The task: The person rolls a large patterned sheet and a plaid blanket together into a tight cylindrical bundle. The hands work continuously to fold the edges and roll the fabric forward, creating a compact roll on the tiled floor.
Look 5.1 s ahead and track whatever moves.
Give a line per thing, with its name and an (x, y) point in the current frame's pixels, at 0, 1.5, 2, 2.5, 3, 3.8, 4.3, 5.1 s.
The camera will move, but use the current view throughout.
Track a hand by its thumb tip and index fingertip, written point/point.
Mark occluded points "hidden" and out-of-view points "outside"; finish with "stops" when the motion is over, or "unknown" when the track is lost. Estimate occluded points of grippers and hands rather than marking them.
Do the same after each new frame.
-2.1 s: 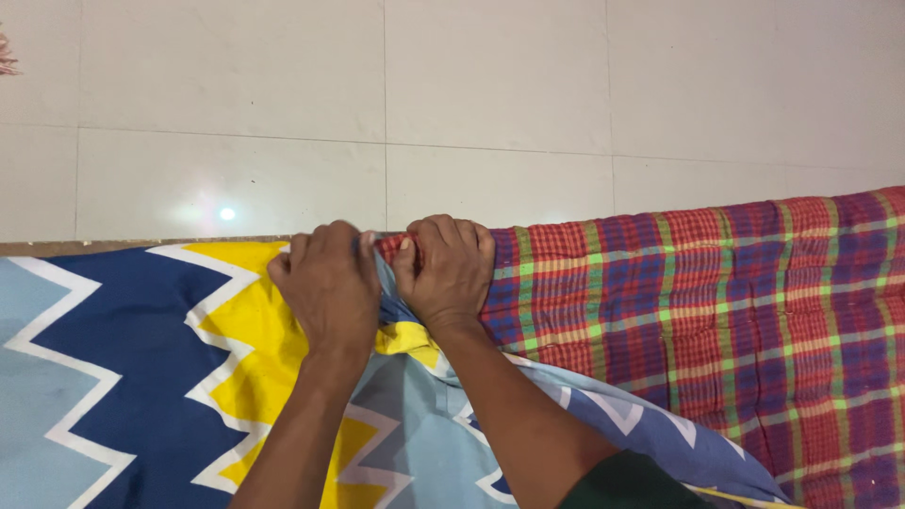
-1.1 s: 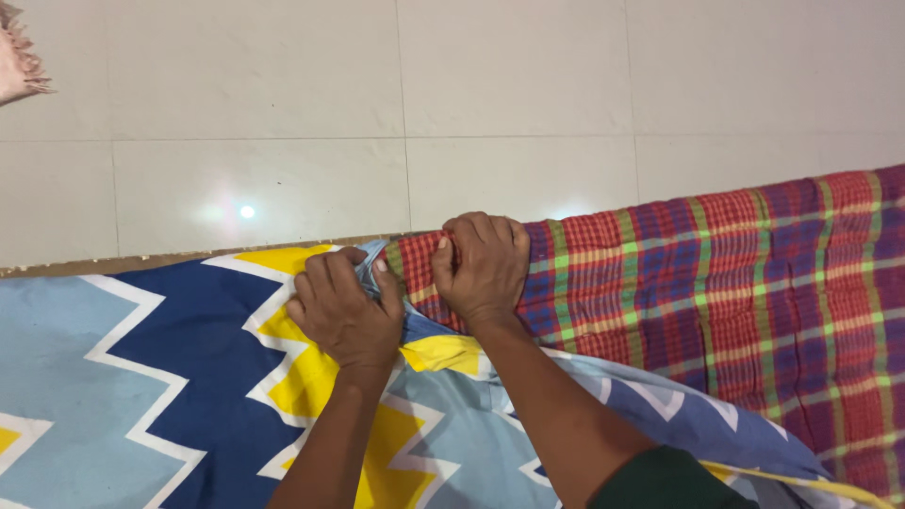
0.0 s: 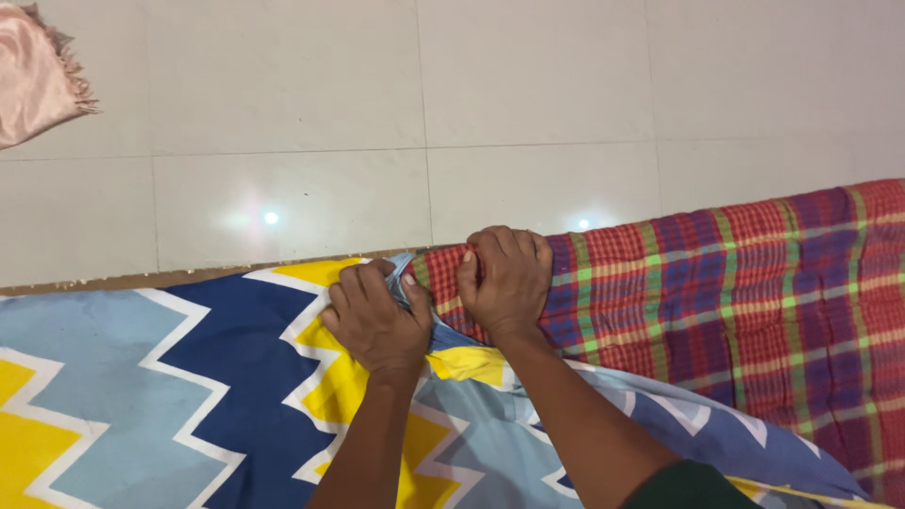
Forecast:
blue, yellow and white zigzag sheet: (322, 403) (362, 401) (388, 394) (398, 398) (391, 394) (386, 399) (376, 393) (343, 411)
left hand: (407, 271)/(386, 265) (429, 274)/(407, 264) (454, 263)/(429, 258) (469, 260)/(443, 249) (415, 309)/(413, 284) (433, 264)/(407, 273) (370, 272)/(364, 281) (394, 274)/(385, 262)
right hand: (468, 255)/(474, 244) (492, 254)/(498, 245) (491, 261)/(504, 230) (499, 259)/(508, 234) (500, 258)/(511, 234) (501, 262)/(511, 239) (499, 259)/(508, 236) (510, 260)/(517, 238)

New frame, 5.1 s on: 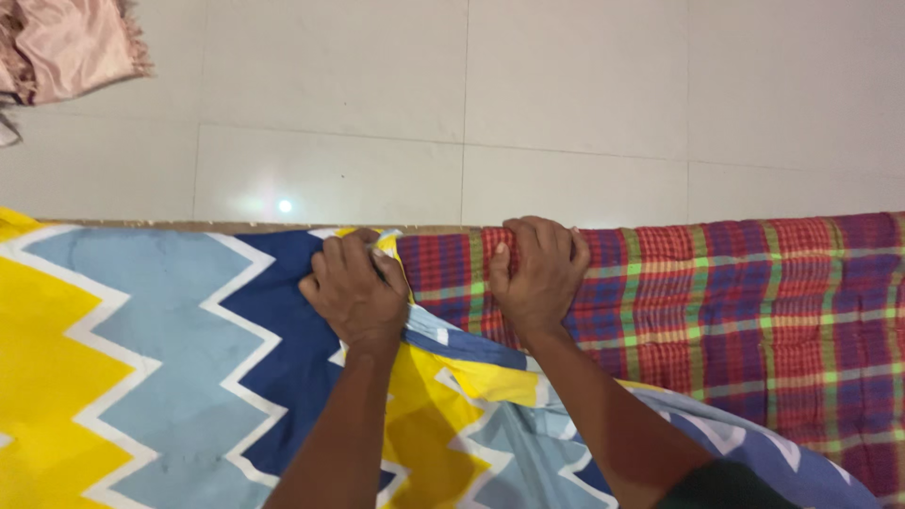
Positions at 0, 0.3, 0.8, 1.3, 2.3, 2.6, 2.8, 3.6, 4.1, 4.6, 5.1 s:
blue, yellow and white zigzag sheet: (311, 379) (302, 375) (302, 372) (296, 371) (308, 394) (315, 389) (321, 387) (332, 382) (337, 379) (322, 378) (304, 378)
left hand: (380, 248)/(371, 235) (389, 250)/(379, 239) (397, 250)/(386, 237) (392, 250)/(383, 235) (395, 258)/(383, 246) (399, 261)/(387, 247) (401, 258)/(392, 247) (406, 258)/(395, 245) (410, 256)/(396, 248) (427, 248)/(407, 264) (420, 248)/(402, 264)
right hand: (499, 246)/(509, 226) (492, 248)/(484, 227) (441, 261)/(460, 227) (436, 258)/(458, 222) (440, 271)/(460, 235) (443, 274)/(463, 238) (447, 272)/(468, 237) (452, 273)/(475, 238) (448, 282)/(470, 239) (447, 242)/(458, 244) (443, 248)/(452, 242)

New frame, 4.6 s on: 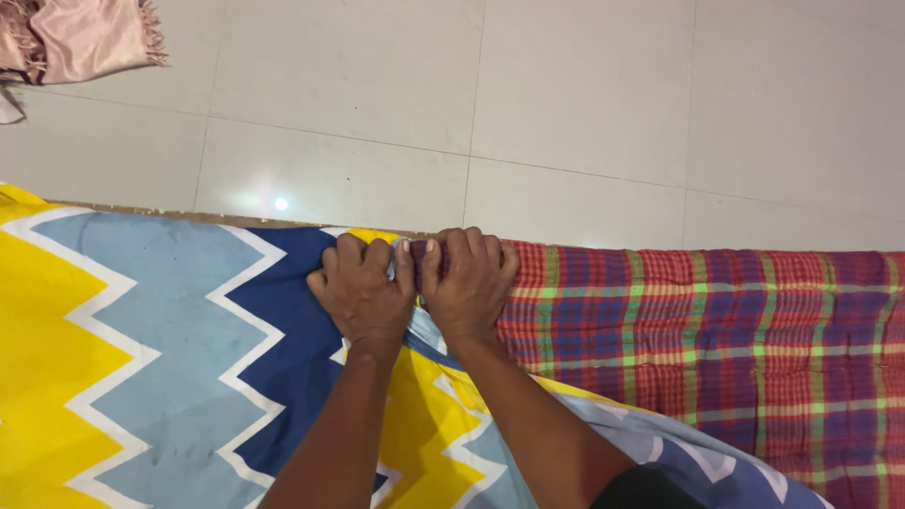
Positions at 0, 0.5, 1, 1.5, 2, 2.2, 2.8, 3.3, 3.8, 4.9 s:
blue, yellow and white zigzag sheet: (294, 370) (275, 369) (245, 367) (244, 359) (248, 358) (243, 356) (243, 360) (233, 369) (208, 370) (196, 368)
left hand: (409, 245)/(388, 260) (402, 245)/(382, 260) (331, 267)/(325, 285) (374, 241)/(346, 247) (313, 245)/(302, 262) (334, 249)/(327, 226) (291, 242)/(275, 252) (296, 250)/(284, 253) (306, 251)/(291, 249) (270, 264)/(279, 284)
right hand: (429, 240)/(440, 243) (424, 245)/(434, 241) (421, 247)/(431, 237) (427, 246)/(434, 237) (427, 246)/(435, 236) (427, 244)/(435, 236) (427, 245)/(435, 235) (427, 245)/(435, 236) (343, 256)/(363, 231) (343, 250)/(365, 229)

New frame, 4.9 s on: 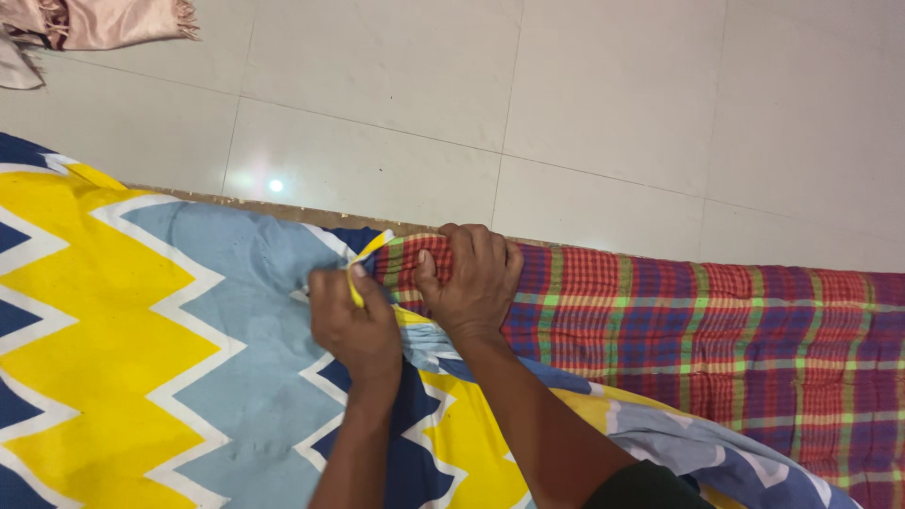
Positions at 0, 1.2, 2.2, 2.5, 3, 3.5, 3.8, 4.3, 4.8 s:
blue, yellow and white zigzag sheet: (290, 365) (249, 358) (241, 371) (255, 383) (269, 379) (276, 371) (274, 366) (252, 358) (267, 353)
left hand: (360, 266)/(364, 285) (365, 258)/(355, 225) (387, 262)/(367, 269) (390, 265)/(370, 271) (399, 265)/(379, 271) (403, 261)/(384, 274) (411, 257)/(393, 276) (341, 281)/(339, 297) (393, 237)/(360, 241)
right hand: (422, 254)/(444, 233) (420, 244)/(441, 222) (427, 255)/(428, 222) (433, 264)/(432, 234) (409, 263)/(438, 238) (412, 256)/(445, 247) (423, 246)/(456, 238) (418, 249)/(448, 235) (420, 246)/(448, 233)

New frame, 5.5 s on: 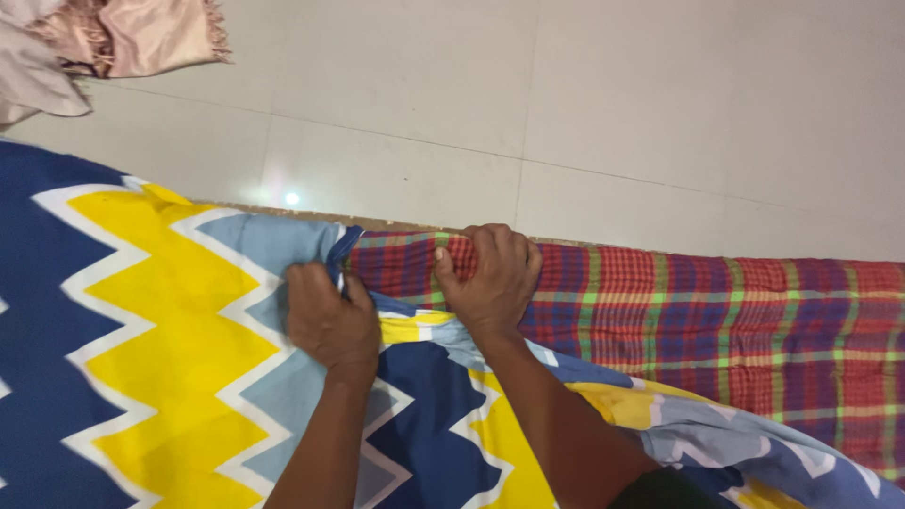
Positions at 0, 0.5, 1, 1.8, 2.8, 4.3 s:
blue, yellow and white zigzag sheet: (297, 368) (308, 373) (299, 372) (282, 384) (274, 369) (306, 369)
left hand: (348, 276)/(330, 286) (354, 277)/(337, 287) (378, 264)/(333, 267) (327, 296)/(305, 262) (347, 261)/(328, 239) (372, 259)/(345, 243)
right hand: (441, 250)/(468, 237) (402, 231)/(414, 227) (389, 274)/(417, 232) (397, 257)/(421, 231) (408, 258)/(429, 227) (391, 261)/(403, 223)

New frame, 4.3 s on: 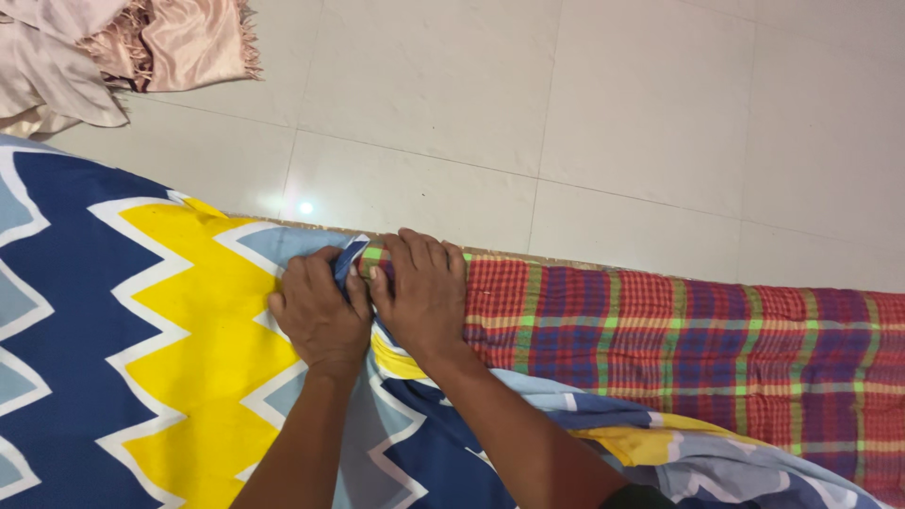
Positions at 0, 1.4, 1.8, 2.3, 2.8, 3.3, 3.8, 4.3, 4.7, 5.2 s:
blue, yellow and white zigzag sheet: (290, 370) (219, 363) (216, 355) (210, 326) (204, 336) (195, 344) (199, 339) (220, 337) (241, 352) (235, 355)
left hand: (358, 268)/(333, 253) (311, 276)/(277, 262) (307, 276)/(285, 248) (310, 265)/(290, 222) (316, 269)/(293, 225) (321, 274)/(300, 232) (329, 272)/(311, 230) (335, 267)/(316, 227) (350, 266)/(327, 225) (354, 247)/(341, 217)
right hand: (374, 271)/(387, 235) (369, 267)/(385, 243) (380, 266)/(397, 240) (376, 256)/(393, 231) (379, 258)/(396, 232) (385, 267)/(402, 240) (395, 267)/(413, 242) (402, 266)/(421, 239) (412, 258)/(418, 228) (365, 240)/(391, 232)

